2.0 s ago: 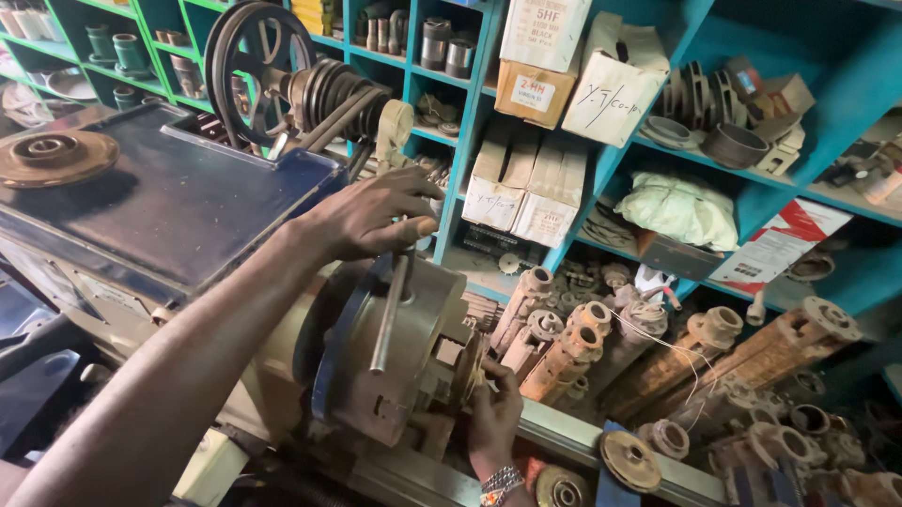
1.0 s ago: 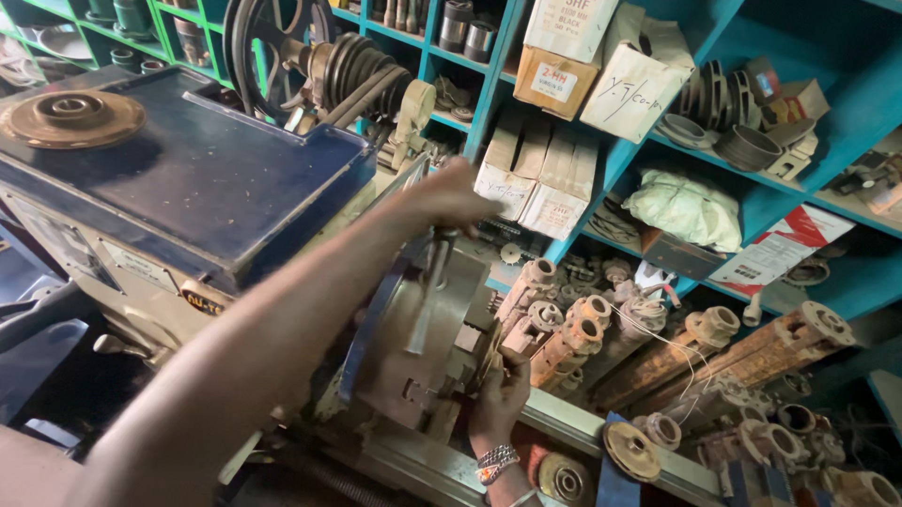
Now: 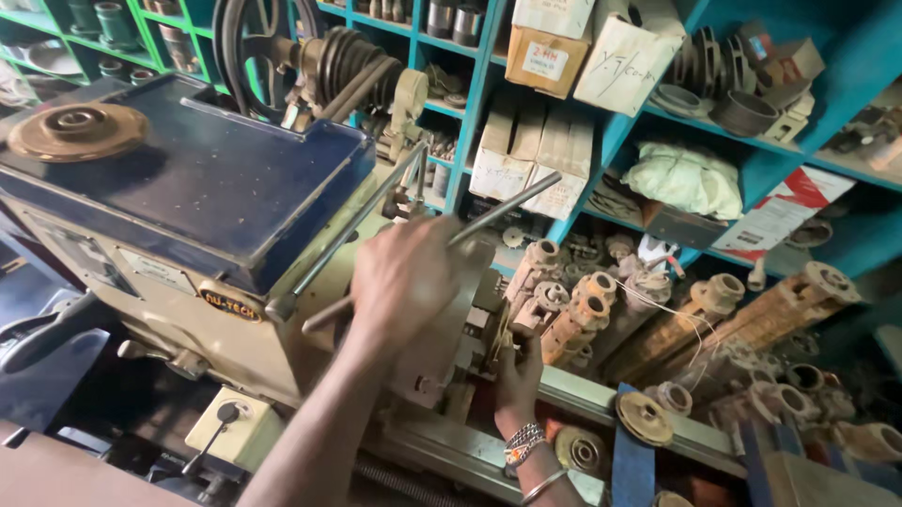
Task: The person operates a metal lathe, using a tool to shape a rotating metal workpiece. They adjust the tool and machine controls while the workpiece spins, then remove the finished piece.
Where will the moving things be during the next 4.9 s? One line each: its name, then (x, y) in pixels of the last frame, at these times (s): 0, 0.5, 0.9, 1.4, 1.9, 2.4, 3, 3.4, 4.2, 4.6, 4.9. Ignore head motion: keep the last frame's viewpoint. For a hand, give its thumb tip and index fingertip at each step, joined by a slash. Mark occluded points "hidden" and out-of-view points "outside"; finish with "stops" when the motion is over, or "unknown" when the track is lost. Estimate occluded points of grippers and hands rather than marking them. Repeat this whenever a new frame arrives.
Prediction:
T-handle chuck key: (430, 251) (383, 421) (389, 437) (376, 439) (451, 396) (438, 222) (461, 205) (444, 214) (418, 197) (679, 299) (573, 390)
round steel lathe chuck: (440, 327) (434, 319) (453, 339) (444, 342) (420, 316) (436, 320) (424, 313) stops
left hand: (464, 241)/(455, 241) (409, 425)/(392, 430) (416, 437)/(402, 412) (403, 431)/(390, 408) (410, 343)/(394, 337) (458, 216)/(439, 222) (429, 233)/(392, 204) (385, 200)/(382, 186) (409, 205)/(422, 127) (508, 378)/(524, 314) (505, 376)/(497, 334)
right hand: (507, 343)/(508, 327) (499, 345)/(507, 326) (495, 344)/(507, 324) (500, 347)/(513, 327) (501, 352)/(506, 332) (502, 344)/(505, 338) (486, 213)/(528, 197) (478, 223)/(516, 230) (421, 221)/(443, 174) (665, 299)/(655, 306) (567, 378)/(565, 379)

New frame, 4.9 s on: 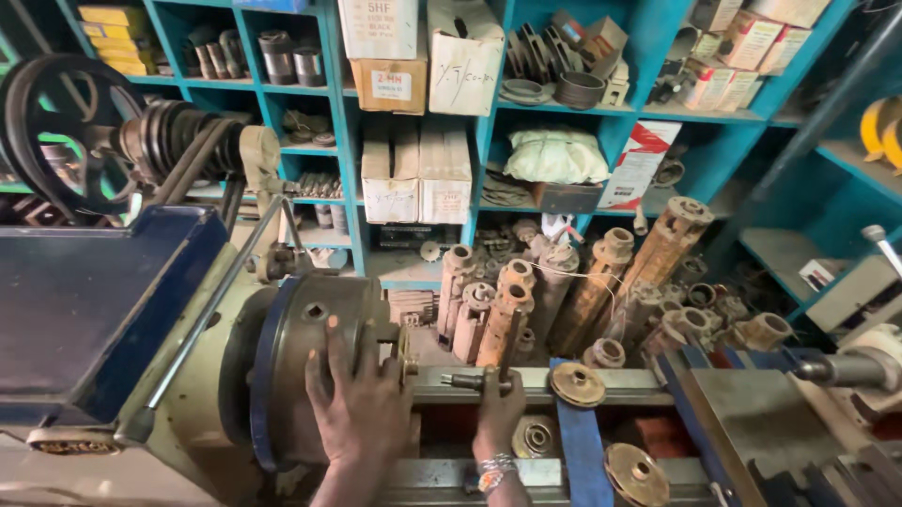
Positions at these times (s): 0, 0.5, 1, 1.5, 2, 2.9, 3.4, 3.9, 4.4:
T-handle chuck key: (493, 380) (462, 340) (427, 284) (279, 274) (251, 268) (310, 258) (273, 211) (454, 432) (499, 421)
small piece of blue emery cloth: (475, 477) (475, 477) (475, 477) (475, 477) (475, 477) (475, 477) (475, 464) (547, 442) (534, 416)
left hand: (409, 395)/(392, 357) (407, 378)/(387, 366) (396, 385)/(385, 380) (103, 354)/(80, 356) (226, 312)/(219, 276) (271, 278)/(263, 245) (280, 179)/(266, 178) (467, 431)/(455, 428) (522, 423)/(509, 408)
right hand: (484, 371)/(484, 373) (459, 329)/(461, 331) (422, 277)/(428, 278) (265, 299)/(270, 269) (262, 283)/(287, 257) (346, 277)/(378, 254) (478, 488)/(473, 444) (532, 434)/(533, 425) (547, 427)/(538, 413)

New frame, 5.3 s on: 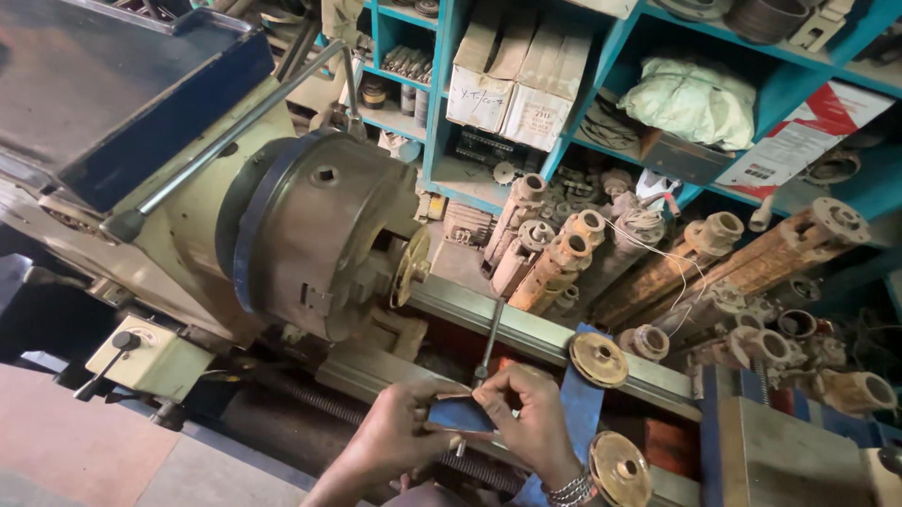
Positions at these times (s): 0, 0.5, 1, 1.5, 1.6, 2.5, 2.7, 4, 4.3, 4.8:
small piece of blue emery cloth: (459, 415) (457, 419) (461, 423) (459, 435) (456, 431) (458, 433) (459, 435) (456, 429) (457, 427) (450, 430)
left hand: (457, 439)/(467, 397) (441, 402)/(453, 406) (461, 409)/(459, 401) (456, 415)/(452, 414) (451, 413)/(449, 410) (453, 422)/(452, 418) (452, 424)/(453, 416) (448, 411)/(452, 397) (447, 412)/(446, 401) (443, 420)/(445, 403)
right hand: (477, 393)/(488, 395) (475, 412)/(473, 399) (480, 414)/(472, 400) (473, 429)/(471, 420) (473, 434)/(470, 427) (476, 433)/(468, 413) (484, 445)/(475, 419) (471, 422)/(466, 410) (471, 427)/(477, 425) (465, 429)/(465, 413)

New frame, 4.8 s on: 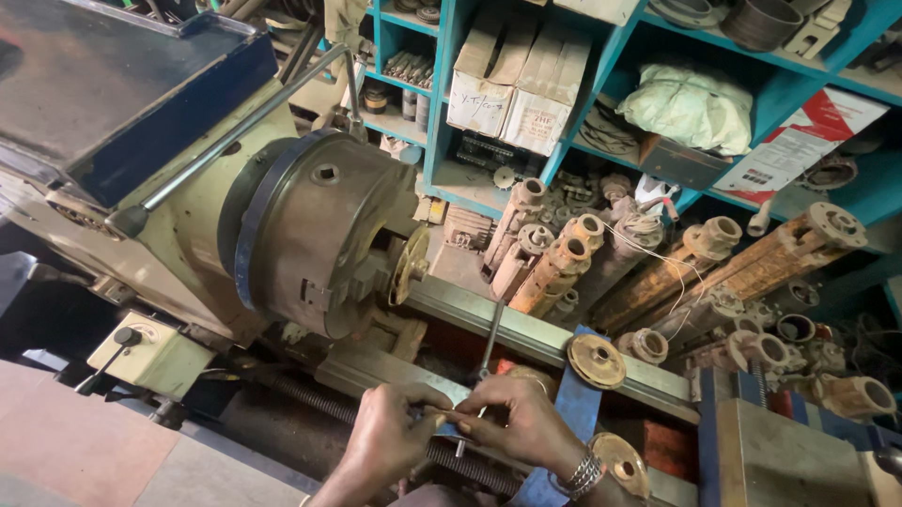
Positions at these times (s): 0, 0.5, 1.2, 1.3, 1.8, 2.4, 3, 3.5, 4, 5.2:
small piece of blue emery cloth: (448, 425) (451, 417) (432, 380) (431, 377) (454, 304) (444, 289) (429, 280) (426, 275) (427, 277) (436, 281)
black lathe switch lever: (110, 358) (110, 358) (110, 358) (110, 358) (110, 355) hidden hidden (128, 358) stops
left hand: (442, 416)/(444, 400) (442, 415)/(445, 402) (429, 378)/(425, 372) (419, 380)/(415, 374) (180, 364)/(109, 328) (218, 150)/(173, 102) (150, 69)/(90, 40) (147, 53)/(103, 2) (21, 13)/(63, 33) (57, 116)/(54, 74)
right hand: (463, 425)/(463, 409) (466, 426)/(463, 412) (447, 394)/(437, 366) (441, 390)/(437, 370) (459, 307)/(459, 307) (450, 294)/(453, 291) (439, 285)/(446, 285) (443, 292)/(446, 286) (429, 286)/(447, 287) (431, 278)/(446, 293)

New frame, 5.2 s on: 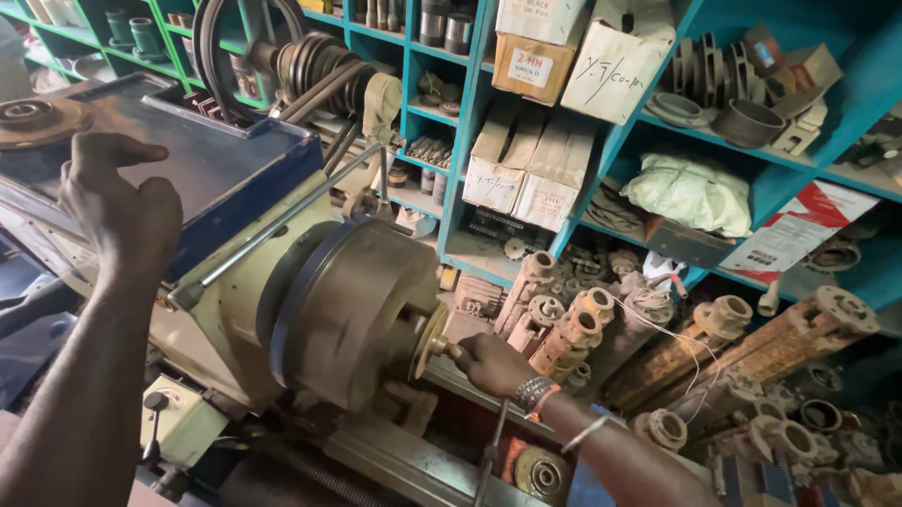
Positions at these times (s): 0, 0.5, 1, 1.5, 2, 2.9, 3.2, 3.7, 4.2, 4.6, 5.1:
left hand: (140, 199)/(145, 166) (132, 197)/(137, 166) (128, 204)/(127, 169) (127, 203)/(120, 165) (131, 203)/(119, 168) (127, 208)/(122, 170) (133, 204)/(127, 172) stops
right hand: (450, 348)/(463, 363) (457, 353)/(468, 350) (448, 352)/(463, 377) (446, 352)/(444, 371) (445, 349)/(442, 371) (464, 346)/(476, 349) (460, 349)/(475, 349) (462, 348)/(473, 352) (457, 345)/(466, 352) (456, 344)/(464, 349) (450, 360)/(457, 356)

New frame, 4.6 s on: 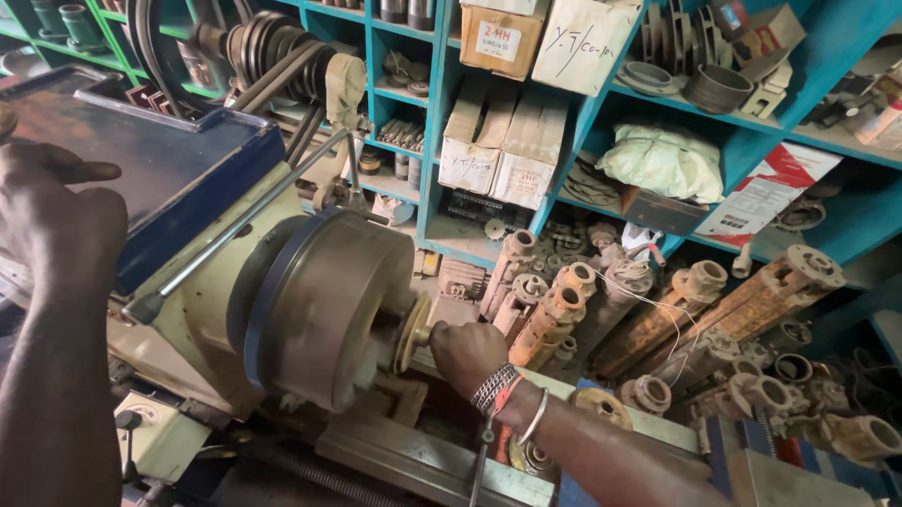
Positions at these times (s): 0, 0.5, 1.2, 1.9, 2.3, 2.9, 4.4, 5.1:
left hand: (76, 207)/(62, 171) (71, 214)/(59, 176) (74, 216)/(57, 175) (78, 211)/(60, 170) (74, 211)/(55, 169) (65, 202)/(56, 177) (68, 206)/(54, 172) (56, 205)/(49, 170)
right hand: (441, 338)/(450, 343) (436, 355)/(443, 351) (426, 363)/(433, 354) (410, 363)/(406, 352) (412, 365)/(400, 350) (408, 364)/(398, 345) (409, 365)/(401, 354) (408, 362)/(407, 356)

